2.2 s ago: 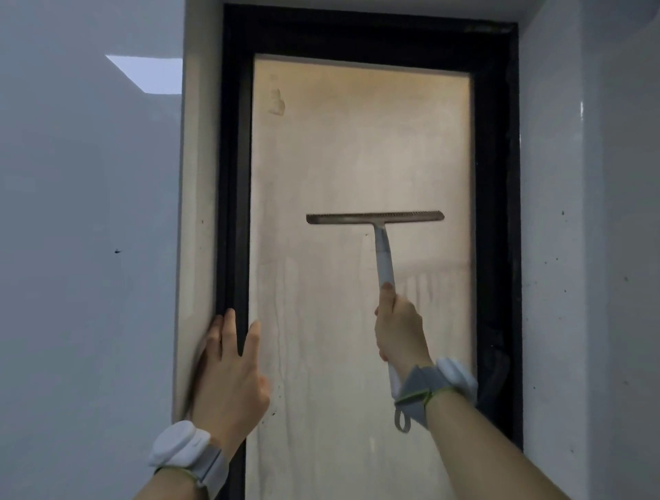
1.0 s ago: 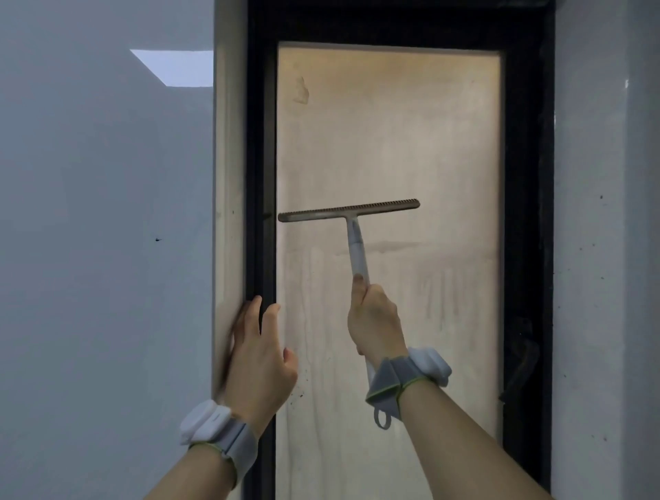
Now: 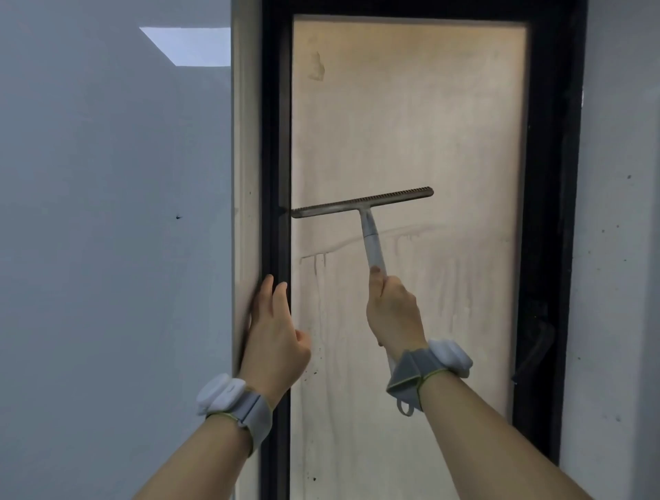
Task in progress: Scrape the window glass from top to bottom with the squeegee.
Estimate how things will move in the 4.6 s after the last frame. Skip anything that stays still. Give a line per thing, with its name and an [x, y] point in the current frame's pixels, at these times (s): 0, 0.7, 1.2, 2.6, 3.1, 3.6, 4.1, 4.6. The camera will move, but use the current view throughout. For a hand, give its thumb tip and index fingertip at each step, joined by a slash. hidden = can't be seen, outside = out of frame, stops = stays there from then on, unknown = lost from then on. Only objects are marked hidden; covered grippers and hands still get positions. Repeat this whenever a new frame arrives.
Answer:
gray-handled squeegee: [369, 226] [371, 299] [414, 205] [393, 265] [408, 294] [462, 234] [471, 260] [470, 309]
left hand: [295, 329]/[280, 284] [295, 333]/[281, 286] [300, 342]/[287, 294] [297, 354]/[290, 303] [299, 353]/[309, 305] [316, 341]/[324, 300] [333, 333]/[339, 290] [335, 329]/[337, 287]
right hand: [374, 265]/[371, 294] [392, 345]/[403, 371] [425, 241]/[418, 271] [398, 310]/[397, 337] [421, 341]/[424, 370] [475, 271]/[464, 303] [478, 300]/[466, 331] [484, 353]/[469, 385]

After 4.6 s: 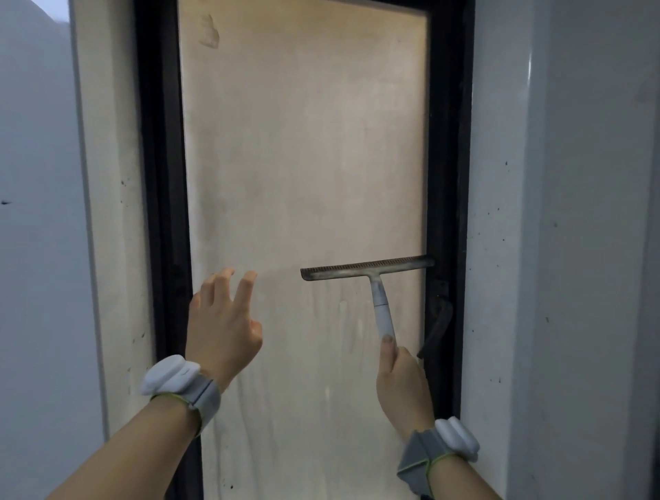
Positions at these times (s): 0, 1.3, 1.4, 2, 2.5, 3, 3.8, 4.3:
gray-handled squeegee: [378, 293] [374, 317] [374, 314] [371, 307] [374, 350] [328, 257] [315, 337] [295, 255]
left hand: [243, 325]/[246, 279] [236, 325]/[242, 280] [230, 330]/[238, 285] [208, 361]/[215, 315] [203, 364]/[210, 317] [192, 371]/[193, 323] [196, 373]/[196, 326] [192, 387]/[185, 338]
right hand: [388, 335]/[379, 366] [382, 352]/[377, 384] [383, 348]/[377, 380] [373, 342]/[364, 371] [379, 386]/[373, 419] [335, 290]/[333, 319] [320, 381]/[317, 407] [300, 289]/[301, 317]

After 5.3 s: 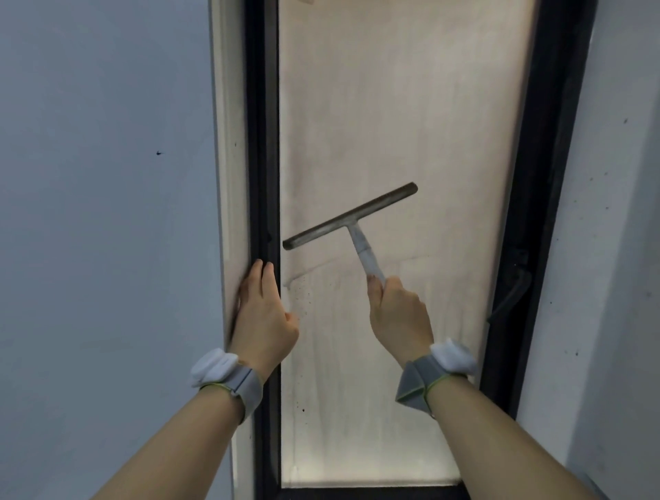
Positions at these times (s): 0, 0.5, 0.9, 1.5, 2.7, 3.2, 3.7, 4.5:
gray-handled squeegee: [360, 240] [352, 283] [353, 322] [403, 235] [428, 259] [431, 315] [442, 308] [441, 330]
left hand: [280, 312]/[265, 265] [287, 315]/[275, 270] [284, 340]/[273, 297] [285, 343]/[271, 299] [285, 365]/[272, 318] [284, 373]/[279, 326] stops
right hand: [372, 275]/[381, 300] [364, 320]/[377, 338] [369, 357]/[384, 374] [407, 267]/[403, 296] [431, 292]/[425, 317] [434, 352]/[424, 375] [447, 346]/[442, 367] [443, 363]/[436, 385]

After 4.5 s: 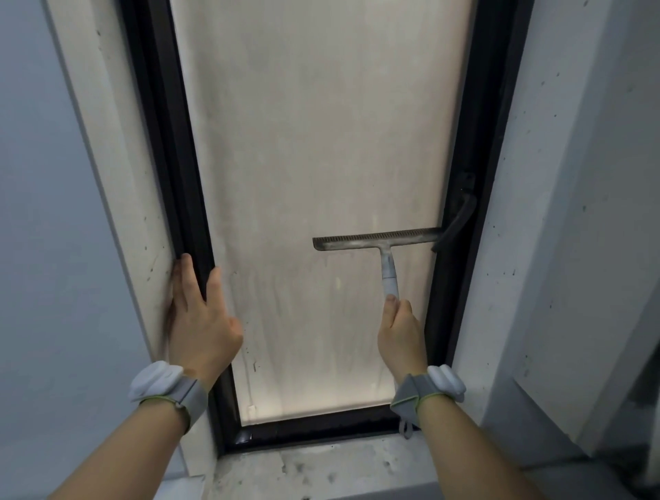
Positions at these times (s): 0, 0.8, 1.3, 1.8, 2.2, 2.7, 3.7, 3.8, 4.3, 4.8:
gray-handled squeegee: [388, 264] [385, 267] [382, 298] [384, 332] [328, 243] [302, 269] [295, 244] [291, 255] [293, 314] [325, 269]
left hand: [219, 322]/[212, 275] [216, 323]/[211, 275] [216, 320]/[209, 273] [216, 322]/[207, 274] [220, 318]/[198, 266] [217, 314]/[194, 262] [214, 331]/[213, 283] [195, 337]/[211, 293] [162, 339]/[186, 295] [173, 336]/[191, 304]
right hand: [389, 295]/[384, 317] [386, 297]/[380, 321] [384, 328]/[379, 350] [387, 362]/[383, 387] [332, 279]/[335, 300] [304, 303]/[307, 325] [298, 280]/[301, 302] [295, 291]/[297, 313] [300, 345]/[309, 366] [325, 301]/[321, 326]

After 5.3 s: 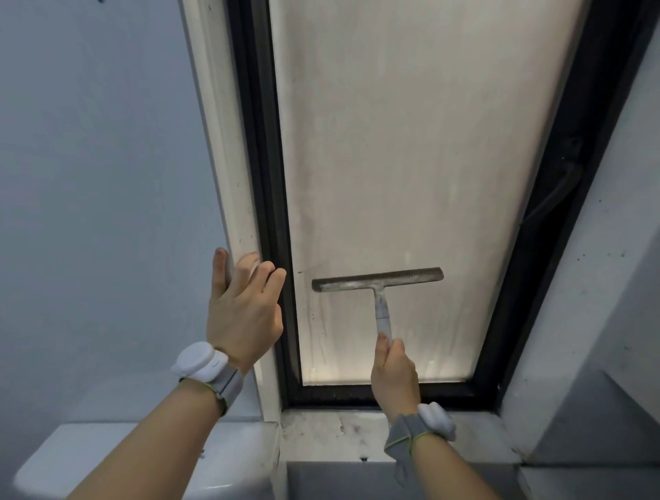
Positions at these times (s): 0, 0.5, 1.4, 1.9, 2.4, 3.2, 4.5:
gray-handled squeegee: [381, 303] [366, 243] [358, 326] [360, 279] [363, 313] [359, 326] [358, 332]
left hand: [256, 291]/[270, 272] [255, 292]/[267, 275] [261, 325]/[271, 313] [260, 326]/[270, 315] [262, 328]/[273, 312] [266, 329]/[277, 314] [256, 337]/[268, 304]
right hand: [381, 335]/[380, 358] [368, 278]/[368, 301] [361, 358]/[367, 380] [363, 312]/[369, 332] [371, 346]/[382, 365] [361, 358]/[371, 375] [367, 362]/[380, 385]

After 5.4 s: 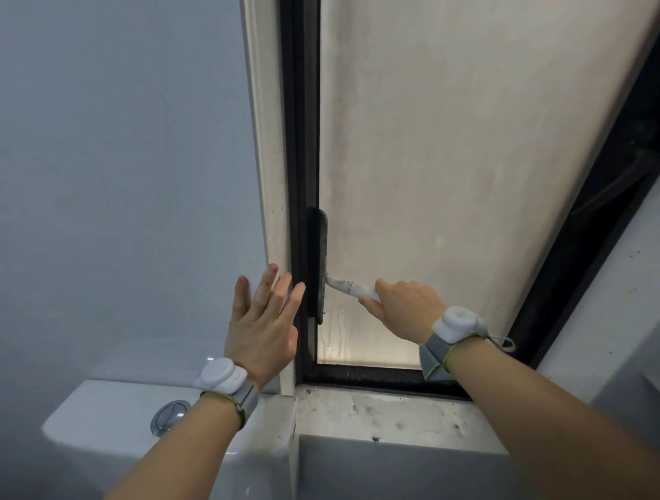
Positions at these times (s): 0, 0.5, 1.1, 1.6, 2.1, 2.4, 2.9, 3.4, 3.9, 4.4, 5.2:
gray-handled squeegee: [338, 283] [373, 288] [338, 303] [391, 293] [372, 306] [361, 290] [434, 296] [434, 299] [446, 297] [492, 316] [487, 273]
left hand: [279, 314]/[293, 278] [280, 313]/[293, 278] [281, 310]/[292, 277] [282, 310]/[291, 278] [279, 313]/[291, 278] [282, 319]/[298, 288] [318, 338]/[330, 302] [316, 324]/[316, 277] [317, 326]/[321, 281] [320, 323]/[321, 277] [321, 327]/[319, 283]
right hand: [365, 297]/[390, 299] [397, 303]/[424, 310] [362, 317]/[387, 321] [416, 312]/[442, 318] [396, 327]/[420, 334] [384, 308]/[409, 319] [459, 318]/[483, 332] [461, 323]/[481, 339] [469, 317]/[489, 331] [507, 342]/[520, 367] [484, 299]/[475, 319]

